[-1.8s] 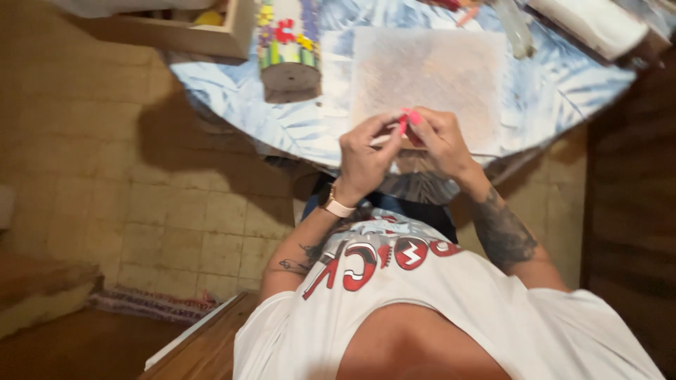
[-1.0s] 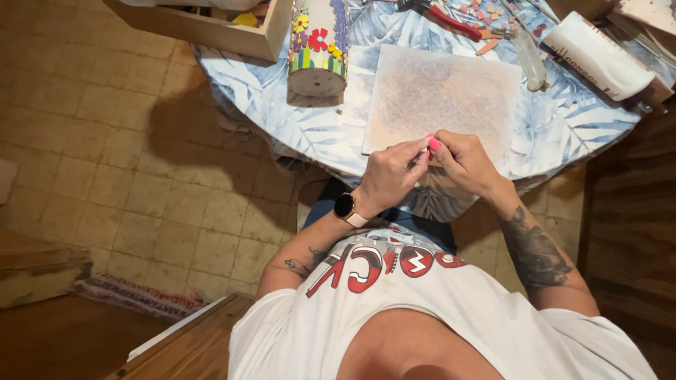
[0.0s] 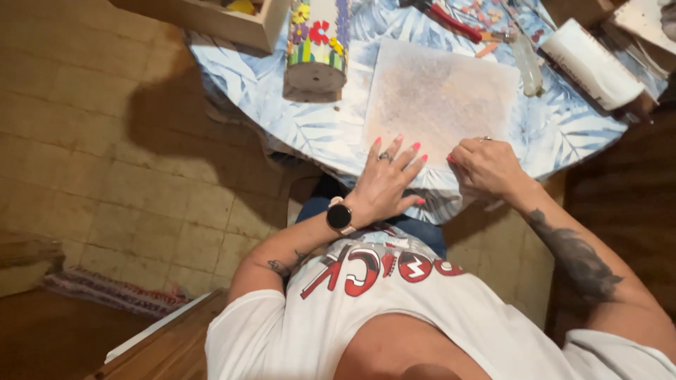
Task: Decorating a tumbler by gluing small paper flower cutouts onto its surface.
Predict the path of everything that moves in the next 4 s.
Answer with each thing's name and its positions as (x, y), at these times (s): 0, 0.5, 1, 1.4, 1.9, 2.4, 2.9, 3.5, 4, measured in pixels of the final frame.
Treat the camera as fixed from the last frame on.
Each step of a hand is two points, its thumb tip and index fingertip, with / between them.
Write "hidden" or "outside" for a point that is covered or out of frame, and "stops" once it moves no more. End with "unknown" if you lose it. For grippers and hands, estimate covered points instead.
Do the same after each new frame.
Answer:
left hand: (419, 201)/(426, 159) (418, 202)/(426, 159) (407, 149)/(411, 120) (395, 136)/(399, 114) (397, 136)/(402, 115) (398, 140)/(401, 119) (397, 141)/(400, 122) (398, 139)/(398, 120) (403, 151)/(410, 130)
right hand: (455, 162)/(461, 163) (464, 169)/(470, 168) (409, 128)/(399, 147) (400, 120)/(393, 147) (410, 122)/(388, 142) (404, 124)/(390, 145) (402, 125)/(390, 145) (402, 136)/(388, 145) (410, 127)/(406, 149)

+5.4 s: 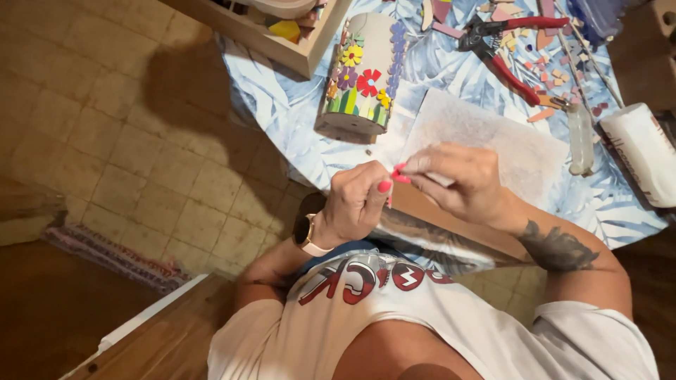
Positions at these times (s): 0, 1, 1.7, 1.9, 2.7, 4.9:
sandpaper sheet: (481, 158) (481, 158) (481, 158) (482, 161) (488, 176) hidden
small red petal cutout: (398, 169) (381, 84) stops
left hand: (390, 181)/(385, 200) (340, 133)/(347, 131) (342, 157)/(352, 154) (354, 182)/(363, 174) (410, 177)/(403, 161) unknown
right hand: (402, 177)/(402, 175) (384, 84)/(386, 79) (386, 86)/(386, 80) (403, 93)/(401, 83) (578, 223)/(583, 217) outside

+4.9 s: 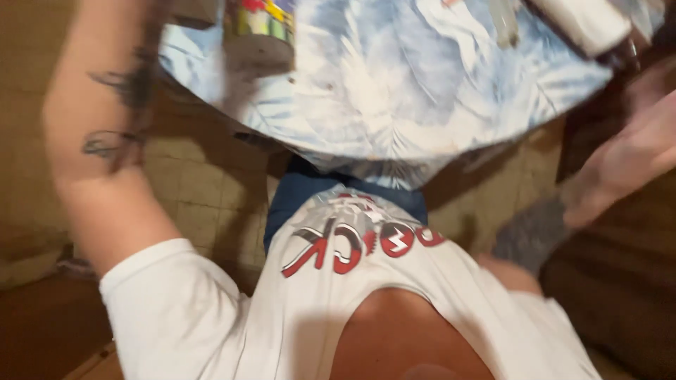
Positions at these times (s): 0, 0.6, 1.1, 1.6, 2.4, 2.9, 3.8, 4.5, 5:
flower-decorated tumbler: (260, 30) (260, 30) (260, 30) (260, 30) (264, 1) (298, 14) (372, 46) (374, 44) (377, 36)
right hand: (657, 87)/outside (663, 164)/(668, 149) (550, 150)/(598, 95) (394, 108)/(380, 19) outside outside outside outside (414, 10)/outside

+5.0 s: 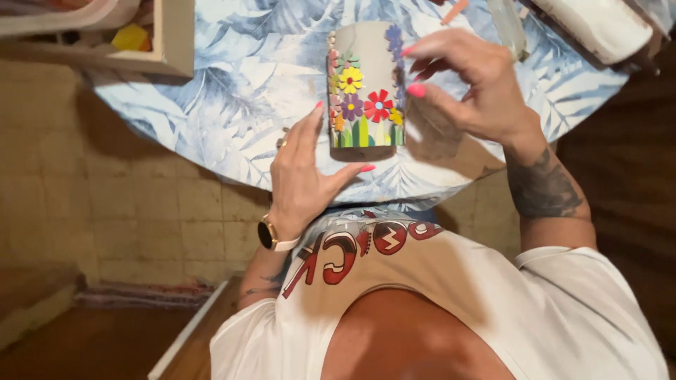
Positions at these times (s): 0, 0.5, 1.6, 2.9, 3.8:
flower-decorated tumbler: (365, 90) (365, 90) (365, 90) (353, 83) (365, 85)
left hand: (369, 164)/(321, 105) (360, 195)/(374, 130) (337, 133)/(333, 117) (314, 173)/(324, 120) (350, 141)/(362, 91)
right hand: (408, 83)/(406, 56) (414, 162)/(396, 124) (408, 90)/(408, 82) (389, 116)/(369, 114) (408, 92)/(390, 88)

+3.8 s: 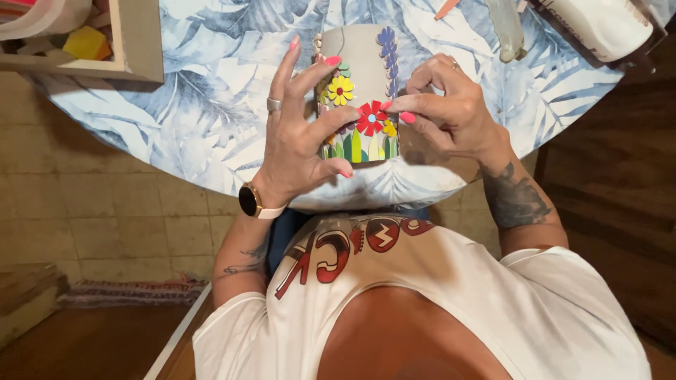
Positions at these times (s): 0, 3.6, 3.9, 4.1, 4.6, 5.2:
left hand: (348, 176)/(358, 112) (240, 123)/(247, 100) (254, 181)/(274, 125) (301, 190)/(320, 129) (334, 176)/(340, 121) (344, 206)/(354, 150)

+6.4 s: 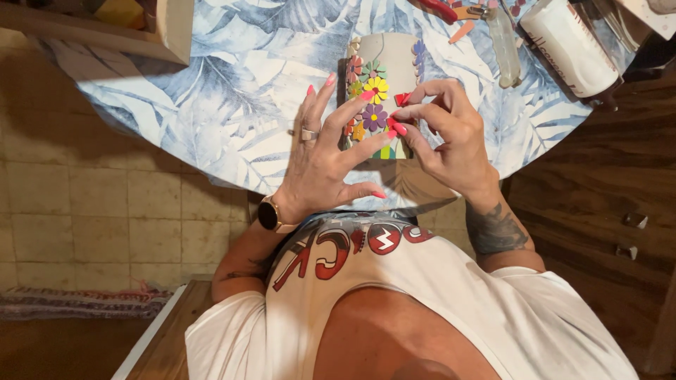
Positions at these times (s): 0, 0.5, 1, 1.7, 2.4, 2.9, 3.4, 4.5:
white glue bottle: (570, 47) (570, 47) (570, 47) (558, 64) (627, 240) (625, 235) (626, 234) (641, 234)
small red petal cutout: (392, 121) (392, 121) (404, 129) (444, 214) (444, 218) (445, 228) stops
left hand: (384, 196)/(392, 134) (377, 195)/(377, 130) (392, 162)/(375, 130) (463, 231)/(457, 222) (455, 230)/(440, 226) (441, 233)/(431, 236) (421, 220)/(431, 230) (422, 219)/(434, 224)
right hand: (405, 118)/(397, 111) (401, 120)/(403, 123) (415, 130)/(419, 133) (574, 89)/(579, 92) (568, 280)/(613, 229) (551, 275)/(580, 219) (546, 261)/(598, 227) (563, 257)/(598, 219)

